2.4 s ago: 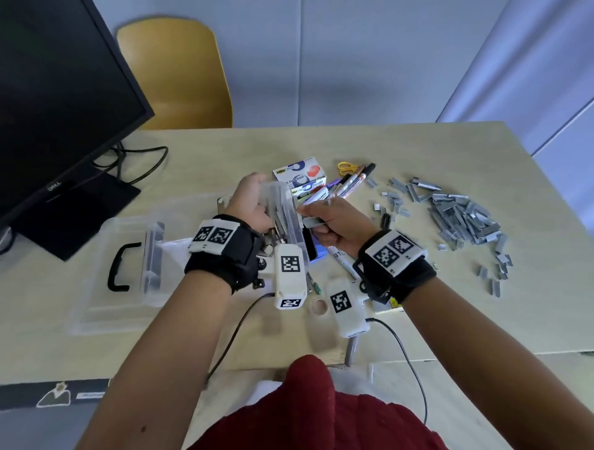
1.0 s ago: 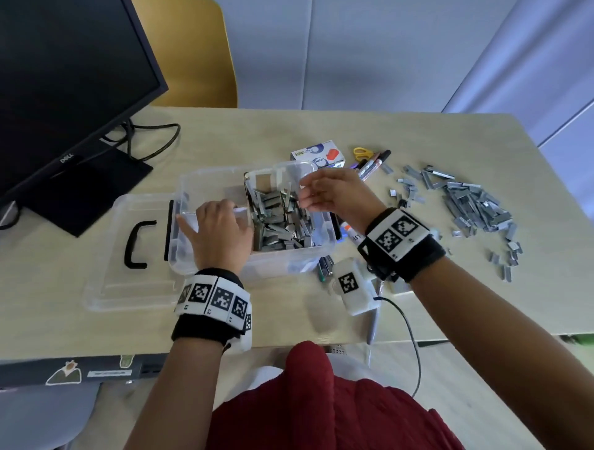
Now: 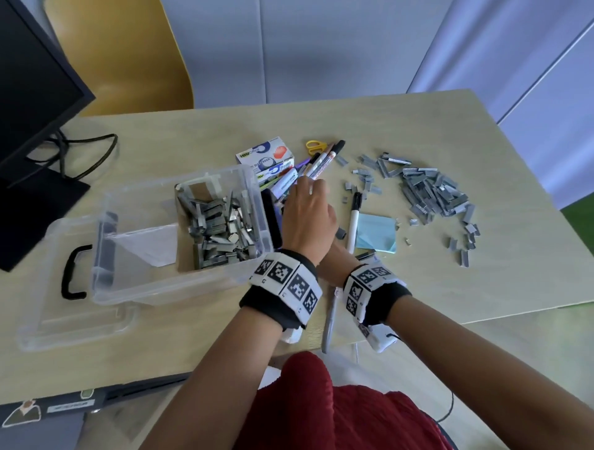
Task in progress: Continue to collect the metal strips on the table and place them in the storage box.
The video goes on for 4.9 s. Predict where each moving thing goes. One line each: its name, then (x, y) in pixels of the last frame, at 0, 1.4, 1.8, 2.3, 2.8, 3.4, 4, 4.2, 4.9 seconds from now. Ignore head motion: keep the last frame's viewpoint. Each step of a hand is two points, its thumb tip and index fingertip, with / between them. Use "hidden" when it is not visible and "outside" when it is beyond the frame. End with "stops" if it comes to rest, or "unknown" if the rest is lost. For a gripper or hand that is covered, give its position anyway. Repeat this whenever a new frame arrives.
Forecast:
first handful of metal staple strips: hidden (312, 214) (304, 220) (309, 209) (302, 211) (304, 213) (327, 198) (322, 202) (331, 200)
marker with black cap and orange band: (326, 161) (326, 161) (326, 161) (326, 161) (342, 160) (350, 161) stops
left hand: (320, 200)/(322, 187) (303, 201)/(316, 199) (295, 208)/(308, 208) (301, 196)/(310, 195) (291, 201)/(304, 198) (293, 202)/(306, 201) (323, 188)/(336, 185) (319, 192)/(331, 189) (326, 189)/(337, 190)
right hand: (310, 259)/(309, 265) (309, 195)/(304, 194) (322, 196)/(311, 190) (310, 194)/(307, 192) (312, 184)/(297, 176) (321, 191)/(321, 191) (357, 170)/(356, 162) (357, 171)/(352, 172) (355, 164)/(350, 169)

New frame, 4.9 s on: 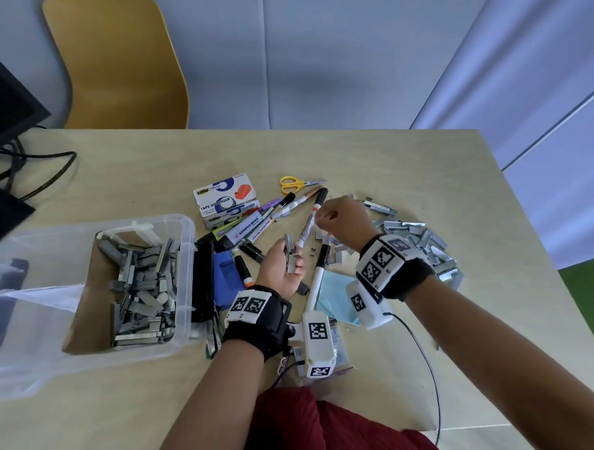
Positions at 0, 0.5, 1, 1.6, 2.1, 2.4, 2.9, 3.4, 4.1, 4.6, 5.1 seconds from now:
first handful of metal staple strips: (291, 255) (287, 250) (311, 268) (306, 263) (304, 262) (307, 269) (293, 262) (291, 265) (294, 262) (291, 208) hidden
left hand: (288, 239)/(296, 245) (280, 224)/(295, 234) (314, 250)/(324, 249) (302, 246)/(319, 250) (302, 245)/(315, 248) (310, 245)/(321, 245) (291, 241)/(303, 246) (285, 240)/(301, 245) (296, 237)/(305, 241) (288, 182)/(299, 187) (304, 192)/(293, 200)
right hand: (322, 215)/(317, 219) (323, 231)/(323, 230) (319, 254)/(304, 248) (331, 263)/(332, 243) (339, 255)/(337, 247) (310, 261)/(303, 254) (337, 263)/(334, 252) (352, 221)/(359, 221) (337, 208)/(336, 216) (315, 254)/(318, 250) (323, 200)/(332, 206)

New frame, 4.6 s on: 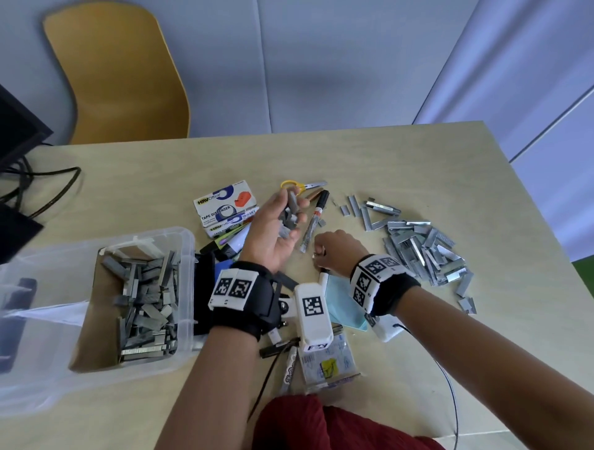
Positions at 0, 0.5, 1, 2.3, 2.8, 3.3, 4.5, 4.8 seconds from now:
first handful of metal staple strips: (290, 215) hidden hidden (299, 198) (261, 200) (128, 270) hidden hidden
small bunch of metal staple strips: hidden hidden hidden hidden (313, 217) (173, 248) hidden hidden
left hand: (286, 189)/(296, 193) (304, 197)/(292, 206) (284, 209)/(285, 203) (303, 187)/(302, 188) (268, 174)/(264, 185) (143, 245)/(135, 253) (68, 313)/(87, 288) (90, 293)/(111, 268)
right hand: (318, 258)/(321, 255) (324, 204)/(332, 210) (316, 219)/(324, 211) (343, 211)/(353, 208) (308, 204)/(321, 219) (169, 237)/(190, 244) (123, 336)/(135, 343) (171, 338)/(163, 341)

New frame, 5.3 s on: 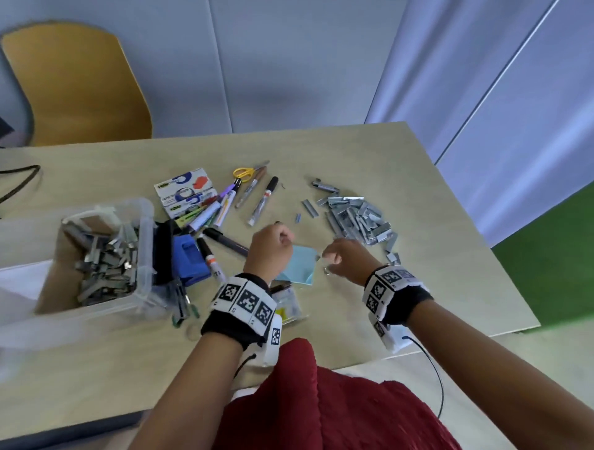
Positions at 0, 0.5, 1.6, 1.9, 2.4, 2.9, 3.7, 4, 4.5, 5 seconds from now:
light blue sticky note pad: (299, 264) (296, 252) (281, 245) stops
left hand: (279, 235)/(291, 235) (298, 263)/(292, 243) (285, 243)/(294, 248) (298, 240)/(308, 246) (292, 241)/(296, 247) (296, 243)/(301, 247) (291, 241)/(293, 246) (296, 242)/(297, 246) (312, 243)/(316, 247) (306, 244)/(315, 249)
right hand: (329, 266)/(324, 256) (333, 266)/(330, 270) (322, 252)/(314, 254) (312, 242)/(306, 244) (328, 245)/(322, 250) (326, 248)/(326, 249) (321, 247)/(315, 251) (333, 252)/(323, 243) (344, 253)/(340, 247) (337, 248)/(334, 250)

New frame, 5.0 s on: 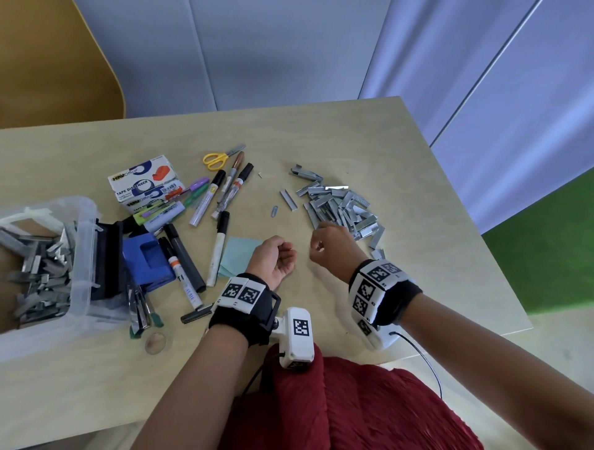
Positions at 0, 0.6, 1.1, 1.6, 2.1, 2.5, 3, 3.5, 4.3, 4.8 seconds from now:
second handful of metal staple strips: hidden (282, 257) (281, 260) (290, 256) (280, 261) (288, 259) (274, 251) (241, 245) hidden hidden
bunch of long metal staple strips: hidden hidden hidden hidden hidden hidden hidden (299, 220) (287, 198) (343, 208)
left hand: (281, 242)/(289, 248) (283, 240)/(288, 246) (283, 241)/(287, 248) (287, 238)/(297, 242) (281, 243)/(283, 249) (283, 239)/(297, 244) (274, 232)/(278, 245) (241, 228)/(245, 239) (247, 173)/(246, 176) (256, 167)/(258, 178)
right hand: (314, 246)/(312, 248) (329, 249)/(315, 232) (321, 250)/(313, 246) (298, 244)/(288, 230) (327, 253)/(320, 252) (297, 251)/(295, 251) (310, 219)/(316, 218) (298, 206)/(296, 211) (286, 193)/(292, 201) (327, 192)/(334, 200)

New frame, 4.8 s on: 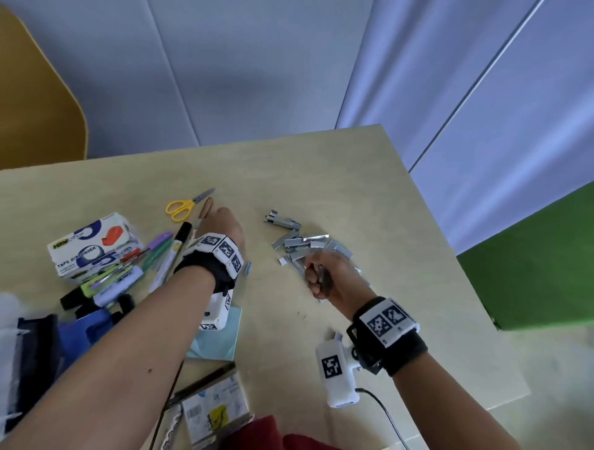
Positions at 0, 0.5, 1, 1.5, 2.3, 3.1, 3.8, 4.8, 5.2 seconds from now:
second handful of metal staple strips: hidden hidden (179, 240) outside hidden hidden hidden hidden hidden
bunch of long metal staple strips: (321, 276) (282, 252) (246, 230) outside outside hidden hidden hidden hidden
left hand: (226, 217)/(229, 227) (230, 221)/(228, 224) (186, 230)/(190, 239) outside outside outside (327, 328)/(324, 321) (282, 308)/(290, 322) (274, 305)/(286, 317)
right hand: (302, 257)/(310, 267) (284, 221)/(287, 215) (244, 232)/(256, 235) (5, 319)/(9, 336) outside (104, 343)/(89, 339) (354, 328)/(364, 305) (327, 310)/(328, 313) (339, 358)/(339, 351)

